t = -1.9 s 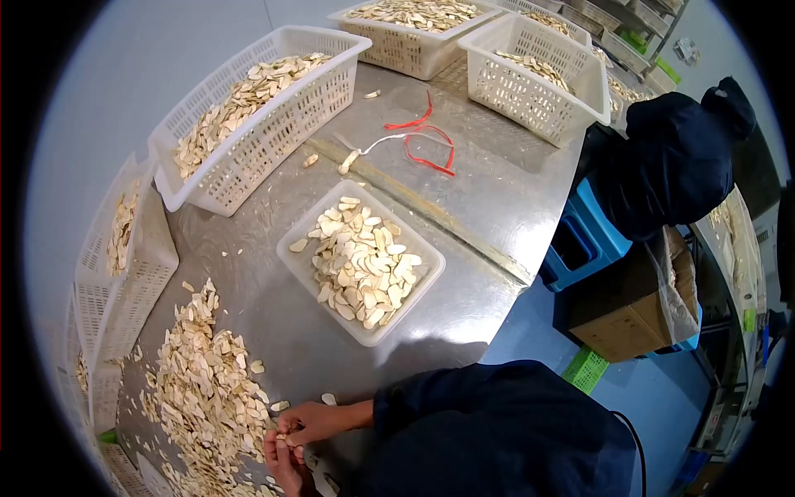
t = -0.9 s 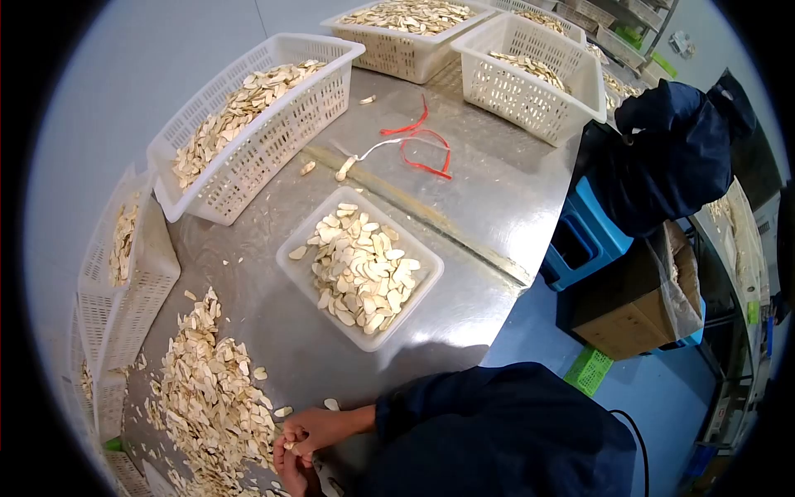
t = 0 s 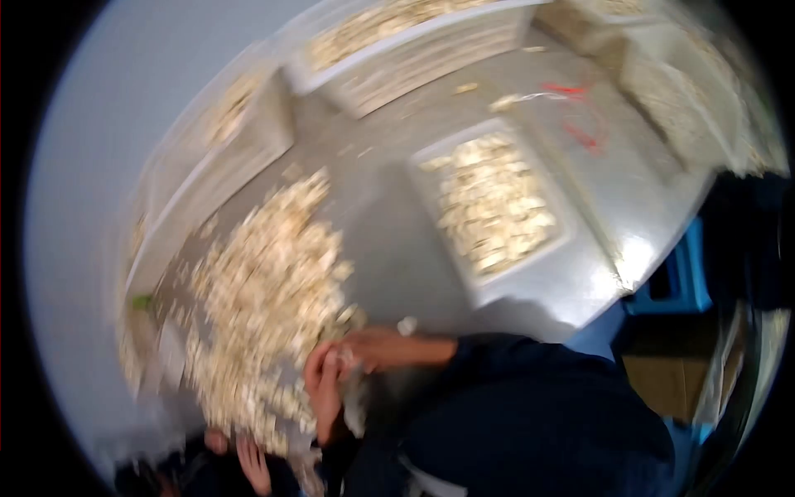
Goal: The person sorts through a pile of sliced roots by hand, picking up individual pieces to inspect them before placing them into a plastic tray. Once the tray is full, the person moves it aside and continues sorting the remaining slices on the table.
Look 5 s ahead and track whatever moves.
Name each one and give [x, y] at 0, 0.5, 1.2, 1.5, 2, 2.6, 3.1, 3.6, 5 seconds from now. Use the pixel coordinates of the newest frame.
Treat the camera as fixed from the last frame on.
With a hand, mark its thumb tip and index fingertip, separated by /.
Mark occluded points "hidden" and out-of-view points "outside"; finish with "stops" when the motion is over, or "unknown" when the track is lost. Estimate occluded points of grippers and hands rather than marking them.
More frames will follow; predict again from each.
handful of root slices: [359, 335] [364, 337] [361, 342] [363, 344] [364, 352] [369, 353] [371, 353] [368, 348] [355, 345]
left hand: [329, 353]/[333, 344] [307, 369]/[299, 363] [294, 373]/[291, 373] [298, 344]/[290, 341] [302, 358]/[305, 351] [310, 349]/[301, 343] [297, 369]/[292, 365] [315, 351]/[305, 342] [340, 350]/[345, 340]
right hand: [347, 348]/[339, 353] [354, 324]/[351, 335] [351, 334]/[346, 337] [352, 334]/[348, 338] [346, 333]/[340, 346] [348, 342]/[345, 348] [350, 341]/[350, 348] [351, 339]/[349, 344] [350, 351]/[353, 353]

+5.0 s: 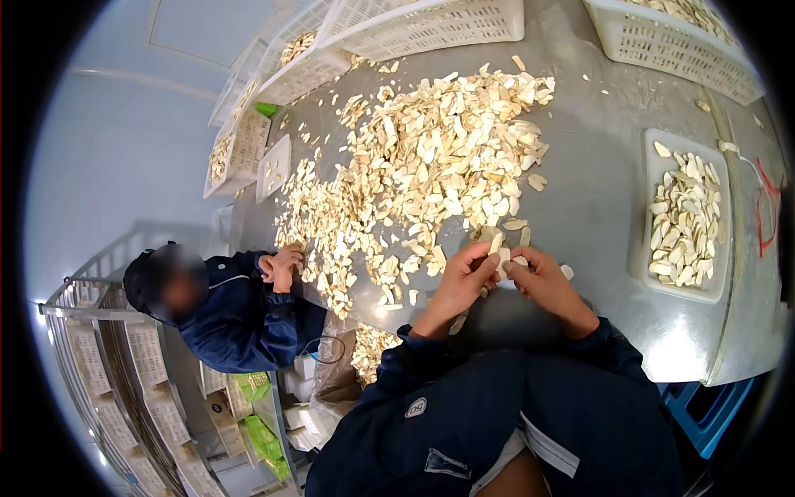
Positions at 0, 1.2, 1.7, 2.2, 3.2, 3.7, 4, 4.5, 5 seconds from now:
handful of root slices: [514, 262] [520, 258] [520, 276] [520, 270] [543, 267] stops
left hand: [496, 257]/[503, 251] [495, 261]/[495, 259] [491, 257]/[496, 246] [474, 246]/[471, 234] [498, 247]/[489, 231] [490, 255]/[484, 245] [503, 247]/[499, 235] [493, 251]/[487, 241] [490, 247]/[486, 234]
right hand: [506, 265]/[504, 268] [523, 249]/[512, 254] [506, 266]/[500, 270] [517, 260]/[505, 255] [539, 236]/[531, 241] stops

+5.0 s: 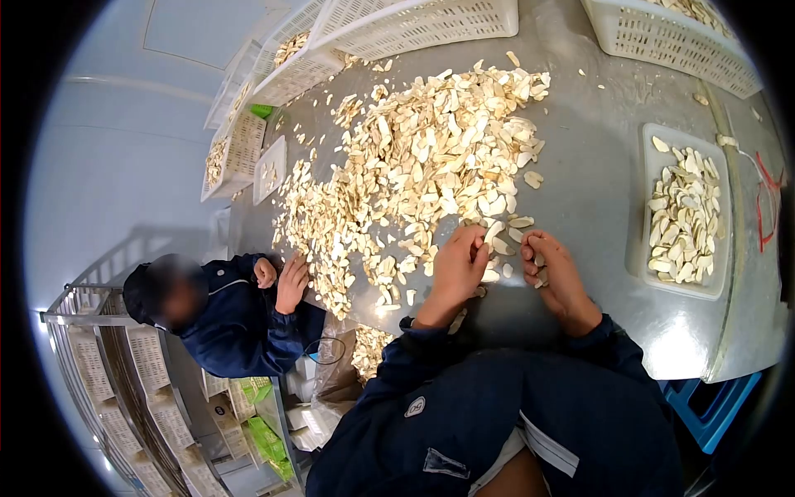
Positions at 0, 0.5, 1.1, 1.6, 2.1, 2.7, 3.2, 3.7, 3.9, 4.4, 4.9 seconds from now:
handful of root slices: [539, 266] [542, 265] [542, 266] [540, 267] [540, 267] [540, 268] [540, 268] [540, 268] [538, 268] [560, 249] [589, 244]
left hand: [487, 247]/[482, 234] [458, 244]/[452, 233] [488, 285]/[487, 265] [490, 285]/[493, 267] [491, 283]/[493, 268] [493, 281]/[492, 265] [493, 281]/[491, 263] [491, 279]/[493, 267] [487, 275]/[493, 263] [491, 230]/[496, 215] [477, 233]/[483, 222]
right hand: [532, 238]/[526, 243] [534, 237]/[528, 240] [533, 238]/[528, 242] [532, 239]/[526, 243] [532, 240]/[525, 243] [531, 240]/[525, 244] [532, 240]/[524, 243] [530, 240]/[525, 244] [530, 240]/[523, 245] [566, 220]/[551, 227] [605, 213]/[593, 215]

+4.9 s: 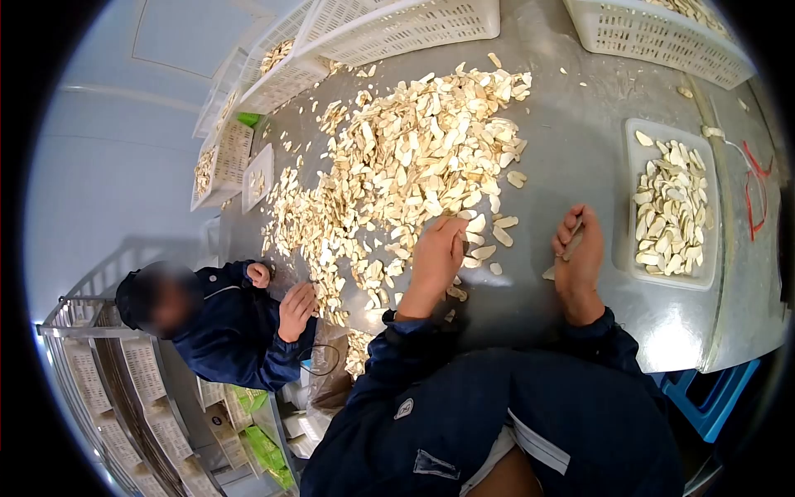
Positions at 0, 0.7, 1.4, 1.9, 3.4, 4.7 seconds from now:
handful of root slices: [573, 240] [595, 233] [581, 235] [577, 238] [563, 246] [525, 260]
small rounded root slice: [550, 272] [550, 272] [497, 286] hidden hidden hidden
left hand: [461, 233]/[466, 223] [525, 254]/[525, 228] [489, 291]/[484, 279] [434, 299]/[432, 294] [452, 220]/[438, 194] [451, 215]/[447, 216]
right hand: [588, 208]/[575, 211] [614, 202]/[602, 203] [596, 202]/[587, 205] [589, 202]/[581, 206] [568, 209]/[562, 212] [519, 235]/[507, 233]

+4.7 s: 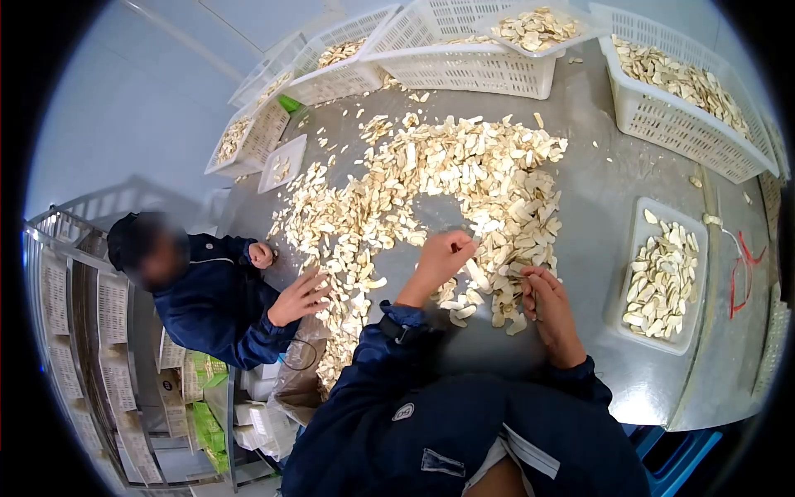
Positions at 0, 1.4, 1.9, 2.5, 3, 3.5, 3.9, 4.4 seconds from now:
left hand: [474, 246]/[469, 246] [486, 253]/[484, 241] [476, 238]/[474, 226] [480, 248]/[477, 239] [434, 239]/[435, 230] [449, 251]/[452, 246] [459, 253]/[459, 245] [446, 280]/[439, 268]

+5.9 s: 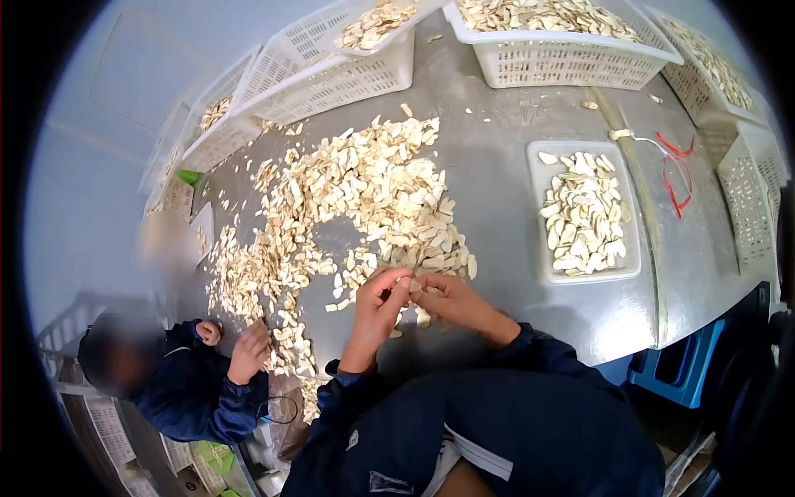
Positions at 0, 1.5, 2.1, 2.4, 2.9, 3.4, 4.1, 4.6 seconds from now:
handful of root slices: [419, 287] [388, 181] hidden hidden hidden hidden hidden hidden
left hand: [407, 280]/[411, 274] [337, 329]/[345, 327] [331, 319]/[333, 314] [356, 321]/[349, 312] [342, 311]/[340, 308] [330, 308]/[329, 304] [355, 300]/[349, 292] [344, 300]/[344, 290]
right hand: [414, 294]/[414, 299] [374, 155]/[363, 169] [578, 164]/[579, 152] [433, 267]/[427, 264] [413, 295]/[400, 294] stops

